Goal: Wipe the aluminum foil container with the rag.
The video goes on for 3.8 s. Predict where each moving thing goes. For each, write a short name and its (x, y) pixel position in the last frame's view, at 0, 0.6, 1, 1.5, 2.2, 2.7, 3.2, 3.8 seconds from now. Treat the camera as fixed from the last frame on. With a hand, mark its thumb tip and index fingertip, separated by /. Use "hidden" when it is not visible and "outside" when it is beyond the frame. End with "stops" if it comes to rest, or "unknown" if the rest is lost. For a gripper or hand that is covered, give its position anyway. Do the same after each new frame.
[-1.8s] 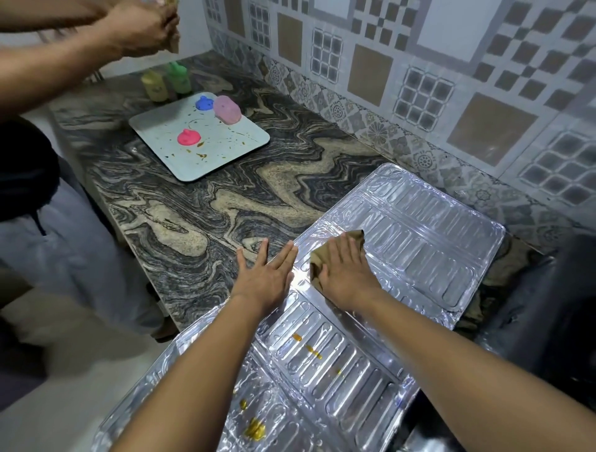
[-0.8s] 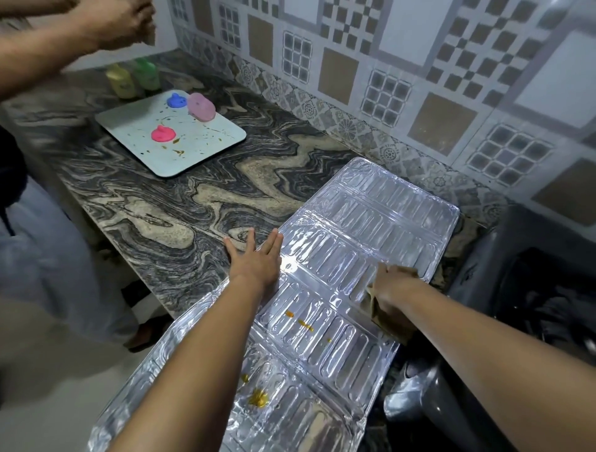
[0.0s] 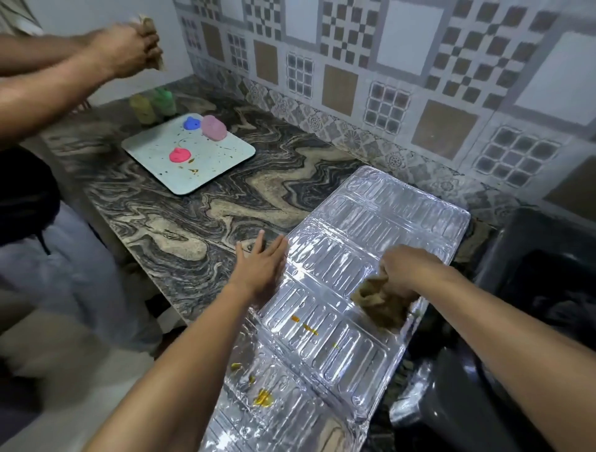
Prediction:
olive-brown rag: (380, 300) (255, 296) (268, 289) (271, 293) (329, 340) (354, 358) (328, 342) (314, 310)
folding aluminum foil splash guard: (324, 298) (332, 308) (330, 311) (331, 312) (320, 316) (318, 312) (317, 310) (310, 311)
left hand: (287, 259)/(286, 234) (241, 307)/(249, 290) (236, 313)/(241, 285) (236, 314)/(240, 284) (235, 313)/(240, 284) (231, 336)/(239, 285) stops
right hand: (384, 288)/(387, 276) (270, 310)/(268, 290) (244, 293)/(250, 265) (251, 299)/(259, 270) (311, 346)/(322, 311) (334, 383)/(339, 338) (325, 342)/(337, 320) (309, 326)/(321, 309)

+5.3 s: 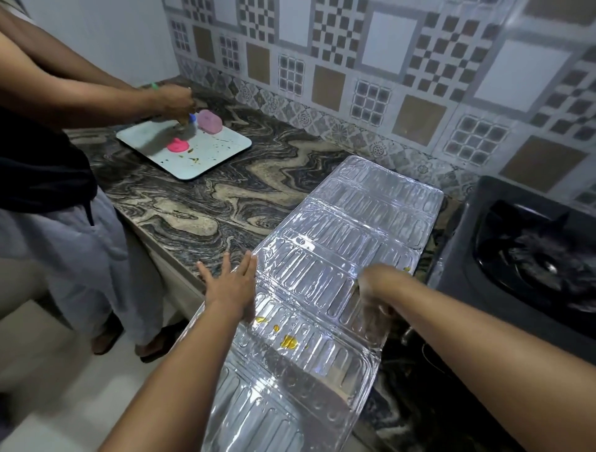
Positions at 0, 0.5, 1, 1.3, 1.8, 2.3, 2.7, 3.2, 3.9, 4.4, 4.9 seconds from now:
olive-brown rag: (374, 312) (391, 265) (402, 272) (365, 279) (341, 311) (305, 295) (232, 291) (249, 321) (335, 374) (311, 365) (219, 340)
folding aluminum foil splash guard: (321, 272) (321, 277) (321, 275) (320, 275) (329, 276) (324, 281) (317, 286) (322, 293) (326, 295) (321, 291) (317, 296)
left hand: (250, 311)/(252, 252) (246, 302)/(252, 251) (246, 302)/(253, 250) (249, 308)/(253, 250) (256, 277)/(257, 250) (220, 306)/(231, 283) (219, 313)/(231, 296) (220, 310)/(225, 279) (229, 322)/(225, 279) (202, 311)/(195, 283) (213, 296)/(208, 306)
right hand: (370, 307)/(370, 288) (391, 254)/(395, 239) (369, 281)/(377, 255) (359, 307)/(357, 269) (334, 343)/(338, 291) (311, 301)/(308, 311) (229, 304)/(228, 279) (252, 335)/(250, 302) (341, 398)/(335, 363) (323, 383)/(305, 359) (236, 359)/(223, 335)

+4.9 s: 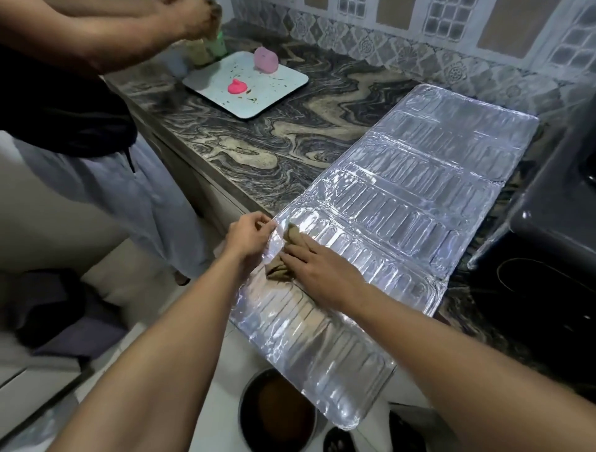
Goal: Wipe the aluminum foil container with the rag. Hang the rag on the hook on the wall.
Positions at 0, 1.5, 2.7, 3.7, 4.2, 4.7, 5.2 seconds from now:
olive-brown rag: (283, 257) (428, 316) hidden hidden outside outside outside
folding aluminum foil splash guard: (377, 224) (368, 224) (554, 67) stops
left hand: (276, 221)/(271, 230) (265, 232)/(270, 228) unknown
right hand: (298, 275)/(286, 254) (446, 319)/(451, 327) unknown

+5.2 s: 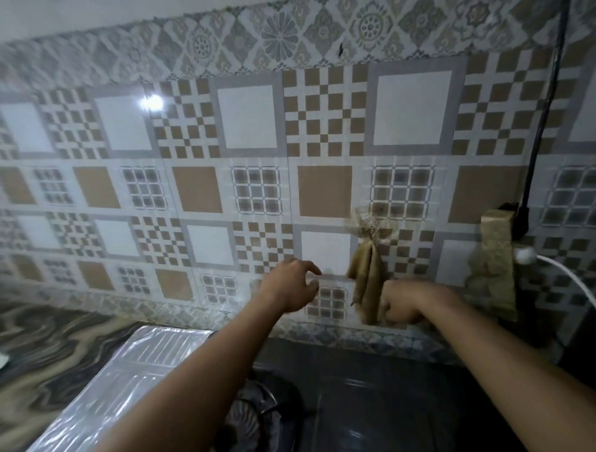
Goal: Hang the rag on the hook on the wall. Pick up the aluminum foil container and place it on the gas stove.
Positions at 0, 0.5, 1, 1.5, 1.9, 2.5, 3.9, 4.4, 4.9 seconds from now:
folding aluminum foil splash guard: (107, 396) (107, 396) (107, 396) outside outside outside (254, 271) (265, 298) (258, 299)
left hand: (319, 280)/(319, 269) (59, 378)/(67, 371) outside outside outside outside (118, 238)/(123, 244) (170, 283)/(163, 281) (177, 286)/(171, 284)
right hand: (387, 314)/(387, 322) (115, 382)/(139, 368) outside outside outside/(14, 437) (11, 366)/(4, 377) (309, 236)/(306, 227) (316, 272)/(308, 270) (281, 273)/(277, 260)

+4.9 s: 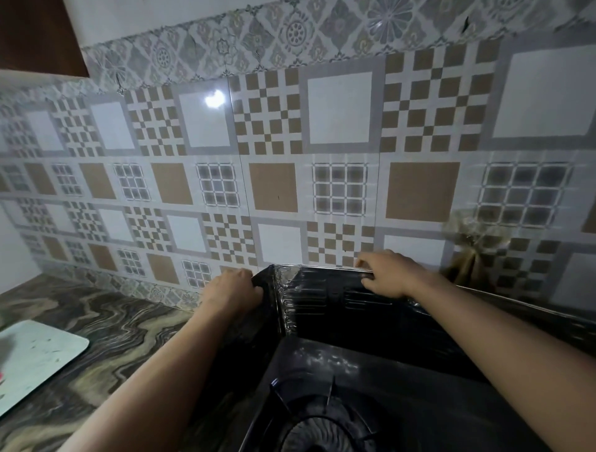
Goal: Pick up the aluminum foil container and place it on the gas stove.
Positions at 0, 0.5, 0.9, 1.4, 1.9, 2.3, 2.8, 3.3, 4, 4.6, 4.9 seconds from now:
folding aluminum foil splash guard: (340, 308) (330, 310) (320, 310) (316, 308) (316, 309) (315, 310) (315, 311) (343, 308) (366, 314) (359, 315) (360, 312)
left hand: (257, 288)/(248, 285) (266, 275)/(264, 278) (270, 277)/(269, 289) (272, 280)/(276, 292) (273, 283)/(280, 294) (277, 285)/(281, 294) (275, 288)/(279, 297) (309, 251)/(301, 230) (400, 278)/(405, 276) (397, 279)/(399, 277) (392, 276)/(390, 274)
right hand: (365, 280)/(358, 266) (290, 269)/(290, 265) (287, 265)/(289, 269) (285, 266)/(290, 272) (295, 277)/(298, 273) (295, 274)/(295, 270) (291, 276)/(293, 269) (378, 249)/(363, 247) (421, 282)/(411, 278) stops

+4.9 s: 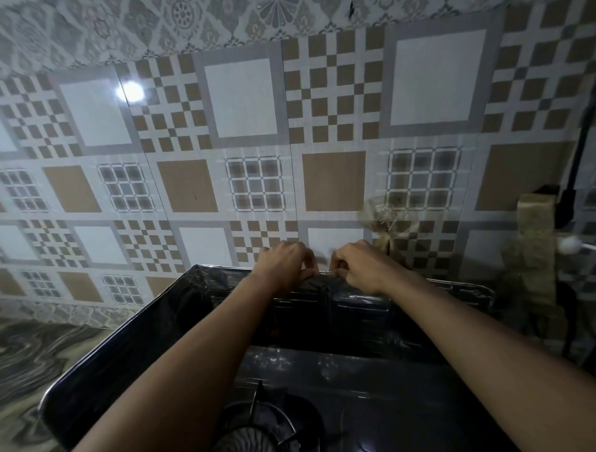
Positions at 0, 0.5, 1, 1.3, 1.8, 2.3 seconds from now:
folding aluminum foil splash guard: (284, 310) (282, 307) (281, 307) (288, 307) (315, 315) (311, 314)
left hand: (314, 270)/(313, 267) (218, 265)/(222, 259) (220, 265)/(221, 257) (291, 263)/(295, 246) (349, 265)/(354, 267) (351, 267)/(355, 267)
right hand: (339, 271)/(333, 273) (336, 271)/(334, 274) (340, 272)/(333, 268) (416, 269)/(404, 268) (470, 283)/(460, 283) (476, 286)/(466, 286)

